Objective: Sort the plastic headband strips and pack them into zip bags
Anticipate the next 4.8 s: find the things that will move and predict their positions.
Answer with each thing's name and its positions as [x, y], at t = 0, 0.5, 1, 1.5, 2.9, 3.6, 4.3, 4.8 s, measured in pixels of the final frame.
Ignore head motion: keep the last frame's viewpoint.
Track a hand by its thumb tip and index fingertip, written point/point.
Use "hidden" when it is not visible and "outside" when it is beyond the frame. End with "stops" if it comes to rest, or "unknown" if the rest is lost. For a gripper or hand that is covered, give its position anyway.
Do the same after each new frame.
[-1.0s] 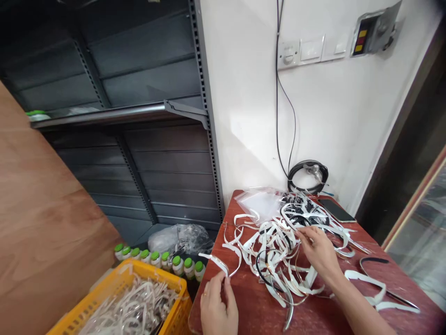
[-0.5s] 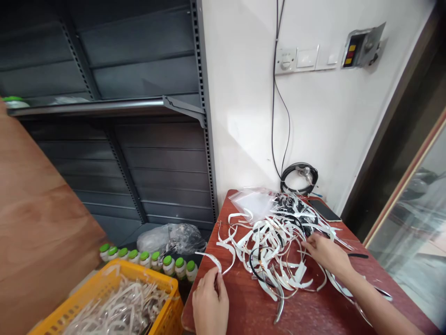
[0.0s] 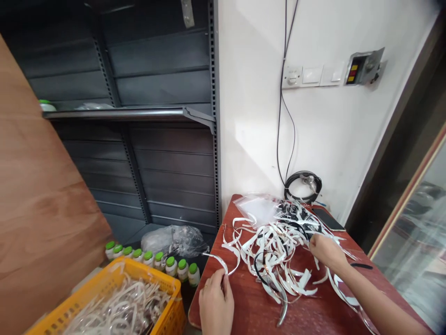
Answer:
bunch of white headband strips: [220, 261] [219, 262] [219, 261] [232, 266] [218, 264] [200, 266] [198, 271] [196, 277]
white curved headband strip: hidden hidden [304, 233] [300, 239] [290, 230] [211, 258] [204, 265] hidden
left hand: [225, 277]/[227, 273] [224, 278]/[226, 274] [224, 278]/[227, 274] [231, 283]/[238, 282] [225, 278]/[229, 278] [207, 279]/[209, 272] [210, 276]/[214, 268] [201, 275]/[204, 270]
right hand: [314, 244]/[313, 247] [310, 244]/[309, 248] [309, 235]/[309, 236] [301, 228]/[299, 228] [298, 234]/[300, 232] [218, 273]/[222, 272] [217, 285]/[212, 280] [261, 271]/[258, 263]

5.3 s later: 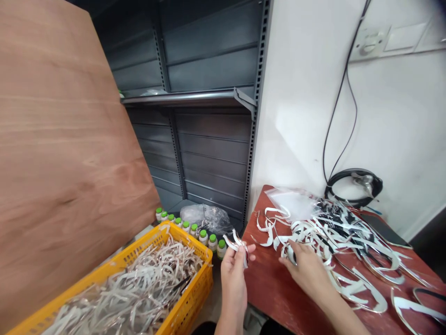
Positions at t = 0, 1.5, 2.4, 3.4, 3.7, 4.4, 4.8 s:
bunch of white headband strips: [238, 246] [244, 244] [241, 244] [243, 244] [244, 244] [253, 246] [254, 216]
white curved headband strip: hidden hidden hidden hidden hidden [354, 222] [307, 232]
left hand: [244, 247]/[245, 244] [251, 249]/[250, 244] [248, 248]/[249, 244] [251, 248]/[251, 244] [251, 249]/[250, 244] [260, 252]/[259, 246] [264, 223]/[266, 223]
right hand: [286, 255]/[287, 245] [329, 233]/[325, 228] [318, 217]/[318, 219] [362, 283]/[345, 266] [379, 260]/[374, 251] [359, 224]/[359, 223] [325, 224]/[318, 218]

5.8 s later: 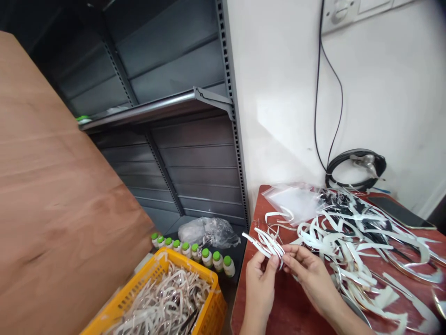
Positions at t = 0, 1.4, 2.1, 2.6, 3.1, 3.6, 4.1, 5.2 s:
bunch of white headband strips: [267, 247] [266, 255] [264, 252] [254, 249] stops
white curved headband strip: hidden hidden hidden hidden hidden hidden [334, 203] [343, 207]
left hand: [277, 256]/[281, 248] [270, 259]/[278, 254] [276, 261]/[279, 252] [264, 255]/[265, 247] [263, 257]/[264, 247] [265, 254]/[266, 247] [263, 255]/[264, 246] [265, 256]/[268, 247]
right hand: [285, 256]/[281, 250] [283, 262]/[281, 257] [279, 266]/[275, 259] [330, 229]/[327, 227] [363, 226]/[357, 222] [348, 216]/[348, 220] [345, 202]/[343, 201] [362, 220]/[361, 222]

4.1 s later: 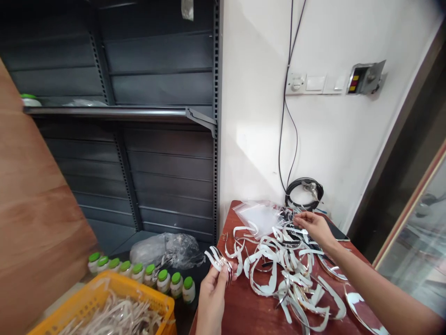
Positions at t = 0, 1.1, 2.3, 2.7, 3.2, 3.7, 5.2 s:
bunch of white headband strips: [220, 262] [222, 260] [229, 264] [232, 263] [228, 262] [228, 262] [233, 262]
left hand: [229, 266]/[230, 259] [230, 267]/[234, 259] [238, 274]/[243, 264] [241, 274]/[244, 263] [238, 273]/[241, 263] [237, 272]/[239, 261] [241, 273]/[242, 263]
right hand: [296, 218]/[295, 218] [304, 232]/[305, 235] [298, 241]/[296, 240] [293, 257]/[300, 261] [299, 230]/[300, 232] [307, 240]/[304, 231] [312, 273]/[301, 260]

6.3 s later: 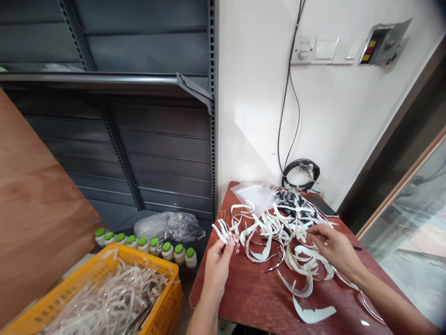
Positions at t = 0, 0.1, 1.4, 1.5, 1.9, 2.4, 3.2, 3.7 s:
right hand: [308, 238]/[307, 236] [300, 262]/[300, 261] [282, 222]/[278, 213] [272, 221]/[268, 211] [273, 213]/[271, 215] [283, 242]/[273, 237] [294, 218]/[296, 217] [294, 224]/[290, 224]

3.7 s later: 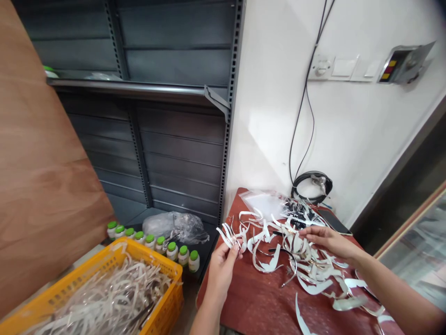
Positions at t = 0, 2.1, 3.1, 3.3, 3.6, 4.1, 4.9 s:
bunch of white headband strips: [230, 238] [238, 254] [213, 244] [211, 244] [214, 248] [221, 251] [228, 251]
white curved headband strip: [290, 230] [247, 263] hidden hidden hidden hidden hidden
thin white curved headband strip: [249, 213] [249, 213] [247, 216] [246, 217] [244, 226] [235, 245] [236, 260]
left hand: [240, 244]/[242, 239] [236, 247]/[243, 245] [214, 239]/[216, 236] [213, 240]/[216, 236] [216, 241]/[218, 240] [217, 242]/[224, 237] [229, 244]/[233, 243]
right hand: [306, 236]/[301, 236] [252, 276]/[251, 275] [244, 226]/[247, 232] [250, 223]/[250, 227] [251, 237]/[251, 239] [249, 258]/[244, 259] [248, 270]/[244, 275]

